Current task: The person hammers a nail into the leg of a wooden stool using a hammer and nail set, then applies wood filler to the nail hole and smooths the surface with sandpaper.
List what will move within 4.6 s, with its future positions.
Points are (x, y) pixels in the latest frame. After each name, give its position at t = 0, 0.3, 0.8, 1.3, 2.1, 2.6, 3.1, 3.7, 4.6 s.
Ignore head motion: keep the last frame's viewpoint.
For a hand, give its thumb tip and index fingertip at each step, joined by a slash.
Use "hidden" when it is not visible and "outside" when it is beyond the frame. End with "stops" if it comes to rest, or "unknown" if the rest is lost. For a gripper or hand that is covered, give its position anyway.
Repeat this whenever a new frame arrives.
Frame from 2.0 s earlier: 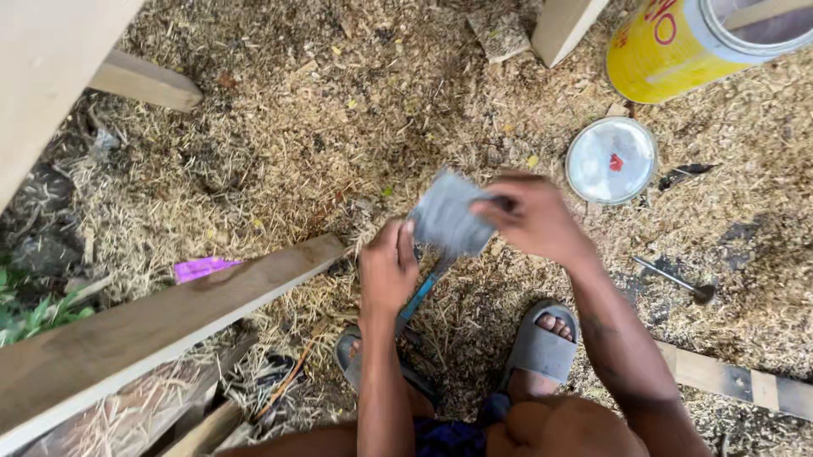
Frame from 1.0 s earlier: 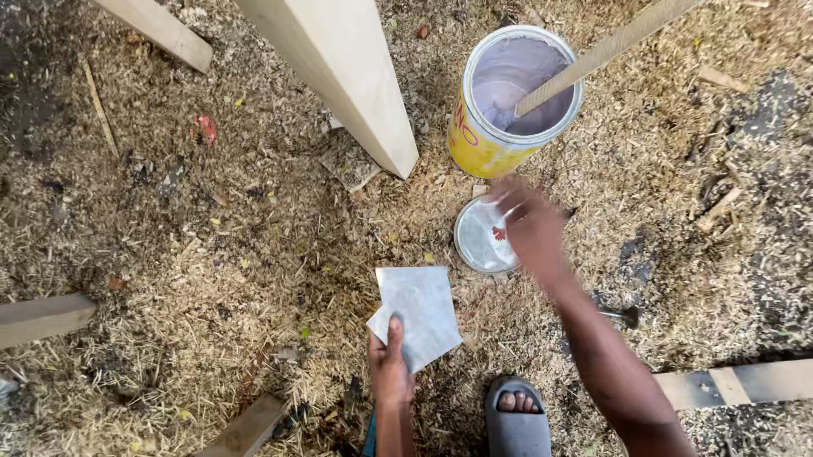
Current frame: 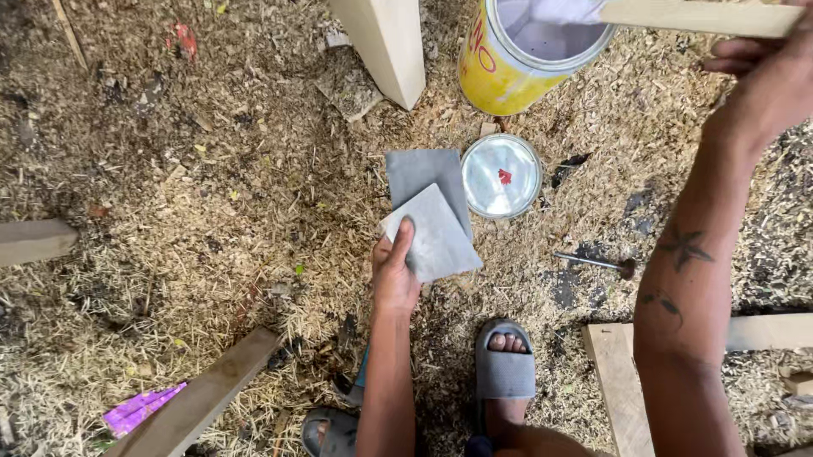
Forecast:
large metal putty plate: (426, 178) (435, 178) (362, 216) (355, 202) (462, 142) (473, 129) (450, 148) (444, 144) (423, 230)
smaller metal scraper blade: (432, 235) (437, 228) (395, 237) (395, 237) (395, 237) (395, 237) (395, 237) (395, 237) hidden
long wooden stirring stick: (692, 16) (715, 33) (659, 56) (726, 43) (749, 23) (688, 115) (580, 268) (662, 241) hidden
left hand: (404, 230)/(415, 222) (428, 221)/(431, 231) (365, 241)/(357, 210) (339, 217)/(323, 223) (440, 127)/(435, 112) (427, 123)/(438, 114) (402, 134)/(429, 134) (394, 139)/(417, 130) (377, 217)/(388, 205)
right hand: outside/(781, 5) outside/(791, 39) (698, 49)/(668, 44) (784, 44)/(745, 37) outside/(793, 27) outside/(767, 134) (581, 287)/(584, 278) (709, 317)/(699, 284) (548, 167)/(531, 167)

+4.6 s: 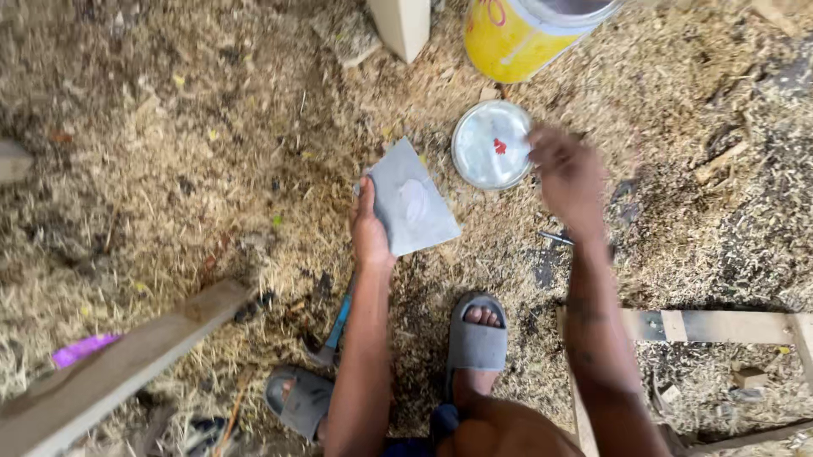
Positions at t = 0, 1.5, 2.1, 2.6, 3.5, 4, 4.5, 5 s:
large metal putty plate: (409, 199) (381, 267) (396, 271) (399, 258) (420, 234) (403, 225) (399, 224) (392, 220)
smaller metal scraper blade: hidden (533, 170) (525, 165) (540, 169) (471, 229) (448, 272) (429, 258) (434, 283)
left hand: (363, 180)/(375, 170) (346, 256)/(357, 239) (369, 258)/(377, 249) (369, 248)/(378, 243) (384, 225)/(388, 223) (376, 225)/(392, 221) (362, 225)/(380, 218) (362, 226)/(380, 222)
right hand: (542, 145)/(525, 143) (538, 166)/(540, 139) (522, 163)/(541, 136) (535, 170)/(543, 145) (515, 228)/(495, 218) (495, 256)/(461, 252) (486, 257)/(451, 249) (487, 263)/(454, 257)

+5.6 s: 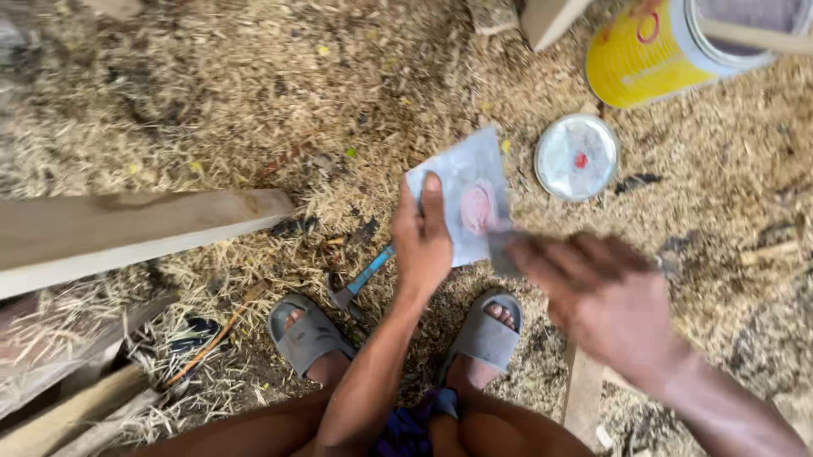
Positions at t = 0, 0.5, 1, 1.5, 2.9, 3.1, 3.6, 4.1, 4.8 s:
large metal putty plate: (462, 196) (489, 198) (457, 183) (456, 195) (449, 237) (447, 243) (431, 206) (439, 171) (420, 127)
smaller metal scraper blade: (516, 251) (519, 228) (514, 213) (496, 243) (565, 210) (519, 206) (569, 202) (481, 186) (498, 217)
left hand: (441, 188)/(450, 187) (445, 176)/(443, 166) (430, 172)/(439, 169) (420, 181)/(432, 176) (428, 184)/(452, 177) (435, 187)/(460, 183) (399, 165)/(418, 160) (412, 140)/(426, 145) (362, 109)/(377, 93)
right hand: (560, 261)/(524, 241) (557, 259)/(512, 221) (555, 252)/(514, 211) (546, 259)/(508, 231) (574, 214)/(575, 197) (527, 199)/(526, 179) (549, 203)/(542, 180) (507, 202)/(462, 187) (484, 246)/(492, 230)

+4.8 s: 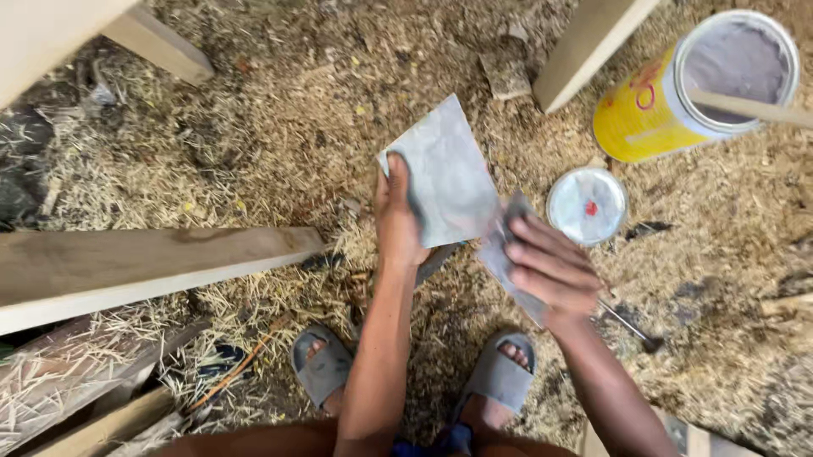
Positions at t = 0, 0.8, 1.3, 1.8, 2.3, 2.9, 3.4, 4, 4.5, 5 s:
large metal putty plate: (441, 175) (405, 158) (368, 174) (404, 183) (355, 180) (301, 243) (325, 254) (332, 215) (265, 220) (279, 231)
smaller metal scraper blade: (513, 258) (502, 123) (450, 250) (469, 228) (468, 224) outside (423, 68) (460, 248) (434, 10) (421, 77)
left hand: (390, 158)/(403, 145) (339, 138)/(356, 136) (307, 171)/(329, 161) (349, 179)/(373, 164) (296, 185)/(321, 165) (234, 247)/(251, 219) (264, 250)/(280, 225) (265, 224)/(299, 199) (176, 208)/(197, 173) (213, 223)/(232, 202)
right hand: (500, 285)/(507, 270) (540, 126)/(501, 119) (470, 227)/(434, 241) (461, 250)/(460, 239) (477, 254)/(448, 253) (422, 70)/(395, 52) (406, 91)/(372, 87) (460, 303)/(431, 283) (389, 75)/(367, 59) (387, 113)/(357, 104)

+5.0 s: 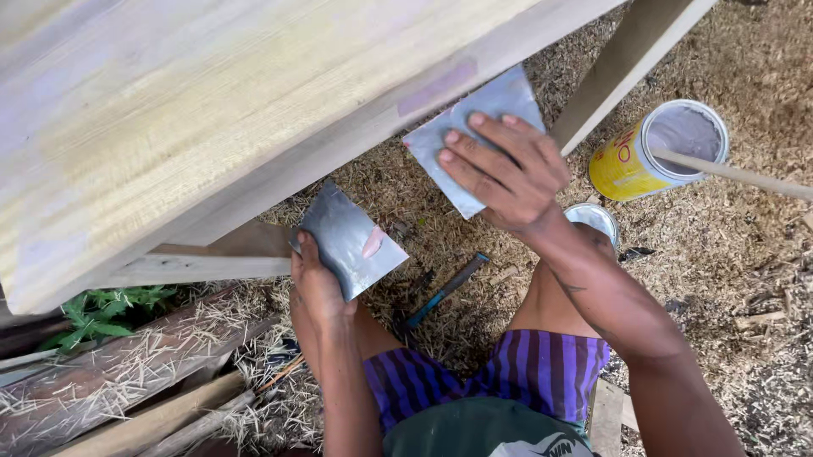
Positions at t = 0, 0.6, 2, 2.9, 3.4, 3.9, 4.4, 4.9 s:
large metal putty plate: (348, 241) (353, 260) (372, 279) (380, 245) (370, 295) (381, 287) (317, 305) (288, 305)
smaller metal scraper blade: (475, 140) (464, 110) (380, 170) (468, 280) (437, 138) (428, 206) (398, 321) (387, 308)
left hand: (304, 233)/(316, 219) (311, 252)/(320, 242) (339, 263)/(351, 250) (332, 260)/(350, 243) (318, 296)/(330, 273) (332, 291)/(345, 267) (264, 332)/(285, 299) (239, 340)/(264, 311)
right hand: (452, 160)/(435, 154) (440, 135)/(422, 128) (366, 173)/(369, 160) (465, 310)/(442, 299) (403, 156)/(391, 143) (399, 214)/(389, 206) (402, 340)/(394, 329) (390, 339)/(367, 338)

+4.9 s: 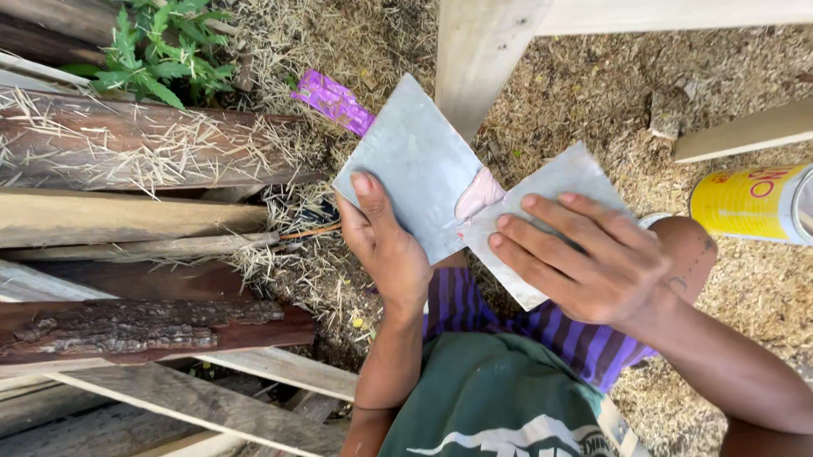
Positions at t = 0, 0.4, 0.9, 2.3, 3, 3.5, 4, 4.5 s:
large metal putty plate: (417, 169) (309, 139) (342, 184) (310, 163) (344, 170) (378, 161) (482, 160) (640, 149)
smaller metal scraper blade: (544, 222) (546, 128) (531, 99) (547, 124) (521, 124) (500, 200) (657, 216) (686, 254)
left hand: (359, 179)/(379, 163) (230, 157)/(247, 123) (287, 175)/(305, 159) (238, 168)/(258, 146) (290, 156)/(306, 142) (319, 151)/(337, 131) (428, 155)/(434, 152) (606, 135)/(587, 147)
right hand: (526, 253)/(504, 242) (516, 168)/(506, 154) (491, 113)/(478, 99) (516, 147)/(497, 136) (506, 140)/(493, 119) (476, 215)/(478, 204) (607, 228)/(628, 216) (662, 256)/(653, 248)

